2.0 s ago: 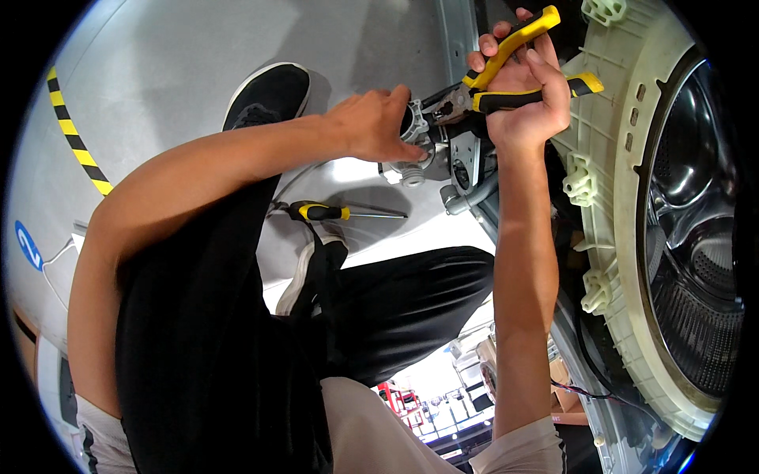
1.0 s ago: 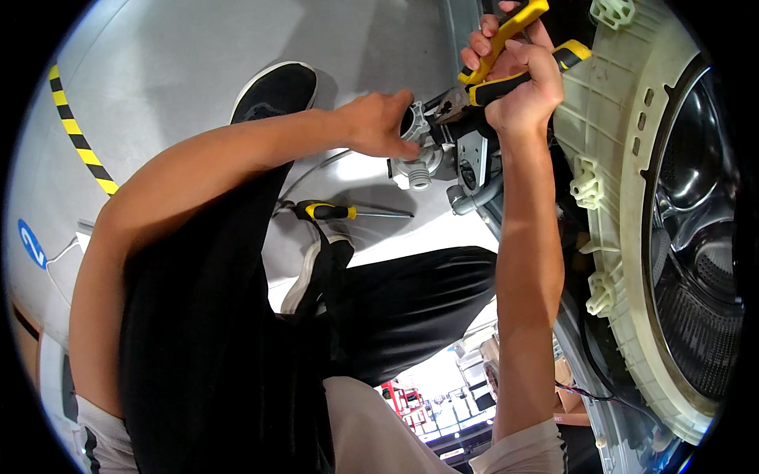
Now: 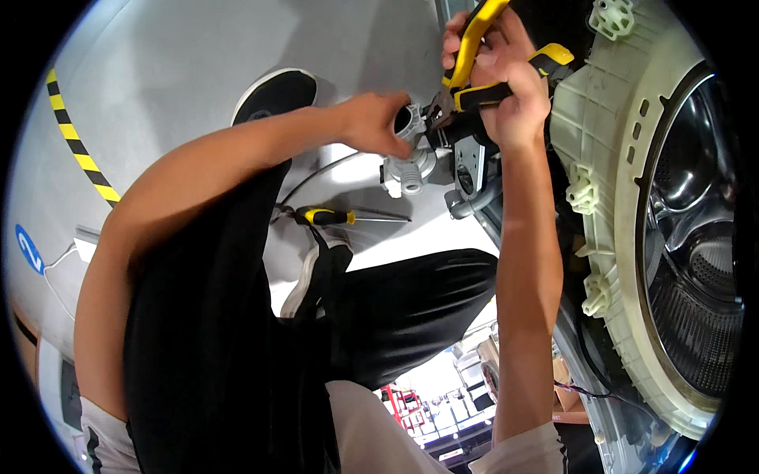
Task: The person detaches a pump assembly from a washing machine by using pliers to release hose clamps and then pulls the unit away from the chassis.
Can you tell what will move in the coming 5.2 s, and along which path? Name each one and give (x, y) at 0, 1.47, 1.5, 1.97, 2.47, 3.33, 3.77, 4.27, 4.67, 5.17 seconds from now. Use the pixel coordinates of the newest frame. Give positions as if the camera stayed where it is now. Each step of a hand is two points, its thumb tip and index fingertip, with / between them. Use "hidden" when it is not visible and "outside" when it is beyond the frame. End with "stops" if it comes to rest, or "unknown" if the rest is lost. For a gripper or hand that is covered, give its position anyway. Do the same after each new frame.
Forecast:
yellow and black pliers: (470, 83) (496, 111) (496, 111) (490, 106) (489, 114) (489, 111) (487, 110) (486, 102) (484, 94) (492, 105)
left hand: (403, 150)/(401, 112) (401, 149)/(400, 110) (401, 149)/(400, 111) (399, 150)/(399, 110) (404, 154)/(400, 115) (411, 157)/(397, 114) (406, 164)/(399, 127) (409, 158)/(405, 127) (399, 152)/(391, 113) (397, 165)/(389, 127)
right hand: (498, 62)/outside (548, 123)/(557, 53) (549, 123)/(556, 54) (543, 110)/(538, 45) (552, 110)/(547, 63) (534, 96)/(535, 62) (533, 97)/(527, 53) (530, 84)/(522, 41) (525, 71)/(526, 38) (535, 83)/(532, 43)

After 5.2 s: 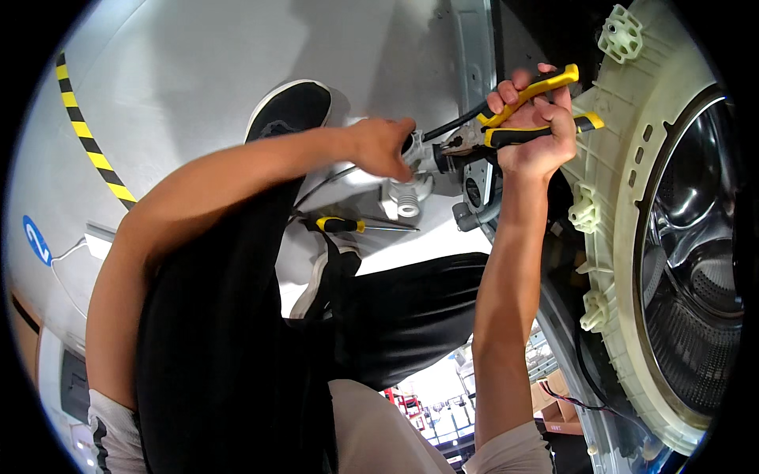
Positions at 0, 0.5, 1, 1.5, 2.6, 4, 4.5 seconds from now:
yellow and black pliers: (500, 126) (485, 126) (435, 226) (442, 234) (420, 220) (472, 327) (404, 265)
white drain pump with thin black tube: (412, 171) (362, 160) (346, 155) (313, 111) outside (338, 75) (392, 163)
left hand: (407, 179)/(400, 140) (351, 164)/(345, 125) (337, 157)/(336, 128) (294, 107)/(297, 83) outside (283, 89)/outside (340, 175)/(412, 76)
right hand: (542, 106)/(542, 65) (491, 120)/(483, 54) (419, 223)/(415, 127) (414, 215)/(435, 146) (387, 185)/(416, 143) (448, 326)/(482, 282) (391, 269)/(408, 253)

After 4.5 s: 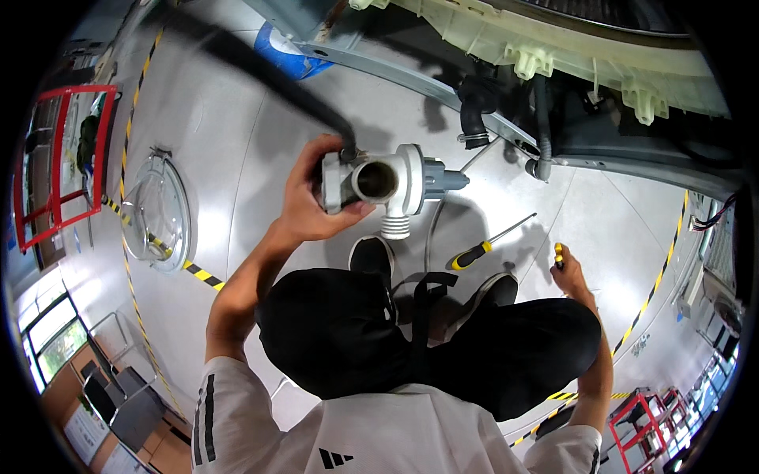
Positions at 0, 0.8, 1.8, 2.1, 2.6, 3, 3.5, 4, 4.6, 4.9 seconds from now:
yellow and black pliers: (559, 256) (552, 257) (555, 272) stops
white drain pump with thin black tube: (387, 181) (436, 206) (458, 209) (456, 212) (461, 214) (462, 218) (465, 218) (465, 225) (456, 228) (457, 219)
left hand: (369, 207)/(347, 144) (422, 199)/(410, 189) (445, 201)/(441, 195) (444, 211)/(433, 190) (449, 233)/(429, 181) (439, 219)/(437, 202) (441, 200)/(446, 215) (453, 194)/(447, 227) (449, 204)/(438, 231) (450, 195)/(441, 218)
right hand: (554, 269)/(558, 245) (542, 262)/(562, 250) (511, 215)/(499, 209) (493, 224)/(484, 213) (502, 226)/(502, 205) (506, 229)/(508, 211) (508, 219)/(503, 224) (506, 220)/(493, 229) (531, 162)/(532, 157) (549, 165)/(523, 165)

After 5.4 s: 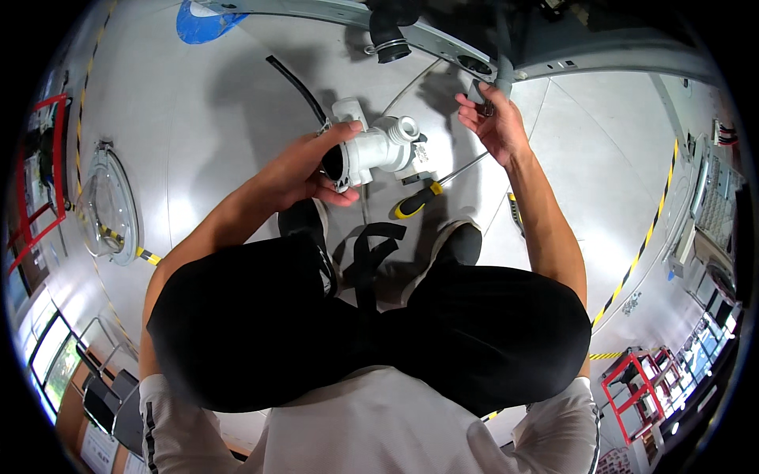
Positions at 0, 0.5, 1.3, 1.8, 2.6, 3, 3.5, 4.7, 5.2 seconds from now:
white drain pump with thin black tube: (377, 149) (375, 144) (355, 135) (356, 137) (361, 143) (385, 154) (403, 165) (395, 158) (397, 180)
left hand: (358, 121)/(359, 162) (366, 127)/(359, 158) (362, 176)/(317, 122) (361, 175)/(317, 120) (363, 126)/(352, 133) (363, 129)/(372, 151) (369, 175)/(373, 168) (363, 175)/(361, 187) (361, 197)/(363, 184)
right hand: (482, 87)/(475, 91) (511, 85)/(497, 104) (509, 78)/(493, 102) (516, 80)/(504, 105) (393, 175)/(396, 126) (398, 180)/(398, 155) (427, 177)/(425, 132) (441, 162)/(469, 123) (414, 212)/(412, 164)

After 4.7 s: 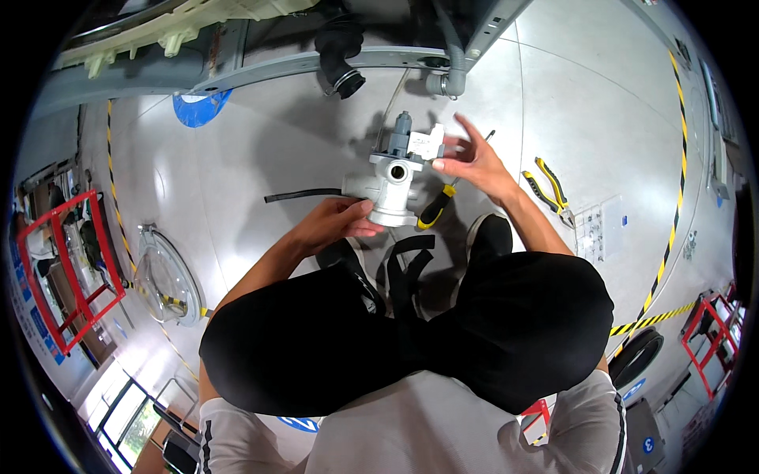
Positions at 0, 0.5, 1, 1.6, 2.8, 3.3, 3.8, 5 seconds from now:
white drain pump with thin black tube: (397, 175) (408, 195) (401, 178) (402, 185) (171, 226) (210, 311) (204, 337) (204, 337)
left hand: (370, 200)/(378, 210) (374, 220)/(378, 207) (366, 226)/(376, 225) (406, 215)/(409, 215) (178, 230)/(195, 231) (225, 319)/(240, 313) (238, 344)/(249, 348) (372, 113)/(355, 70)
right hand: (435, 166)/(457, 118) (420, 220)/(409, 177) (434, 167)/(422, 178) (462, 145)/(441, 157) (497, 198)/(494, 190) (487, 181)/(492, 186) (492, 170)/(495, 178) (460, 210)/(453, 193)

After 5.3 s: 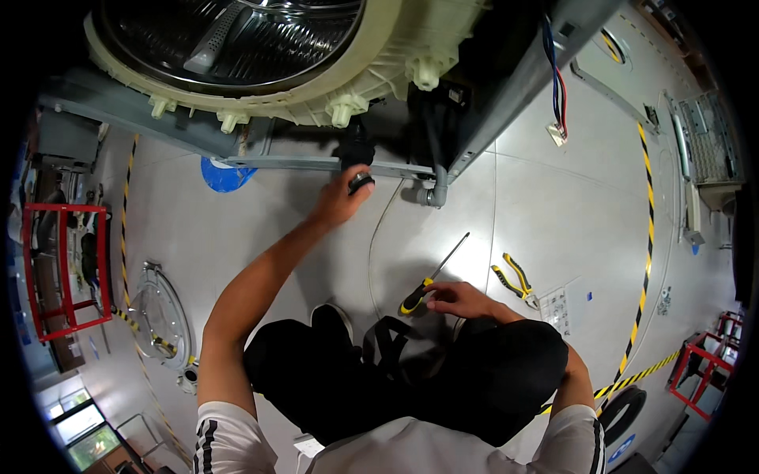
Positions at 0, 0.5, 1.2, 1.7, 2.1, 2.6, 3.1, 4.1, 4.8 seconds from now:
black rubber hose with clamp: (357, 166) (358, 171) (369, 174) (365, 173) (380, 163) (393, 149) (379, 159) (368, 153) (378, 159)
left hand: (375, 190)/(368, 170) (367, 189)/(361, 172) (358, 211)/(363, 172) (364, 208)/(369, 170) (379, 176)/(374, 154) (384, 170)/(375, 145) (365, 165)/(363, 153) (354, 156)/(358, 151) (348, 195)/(352, 190)
right hand: (433, 307)/(428, 292) (428, 297)/(421, 282) (404, 208)/(399, 191) (403, 218)/(402, 195) (373, 181)/(391, 159) (388, 165)/(408, 142) (381, 188)/(384, 154) (378, 182)/(383, 150) (378, 109)/(390, 93)

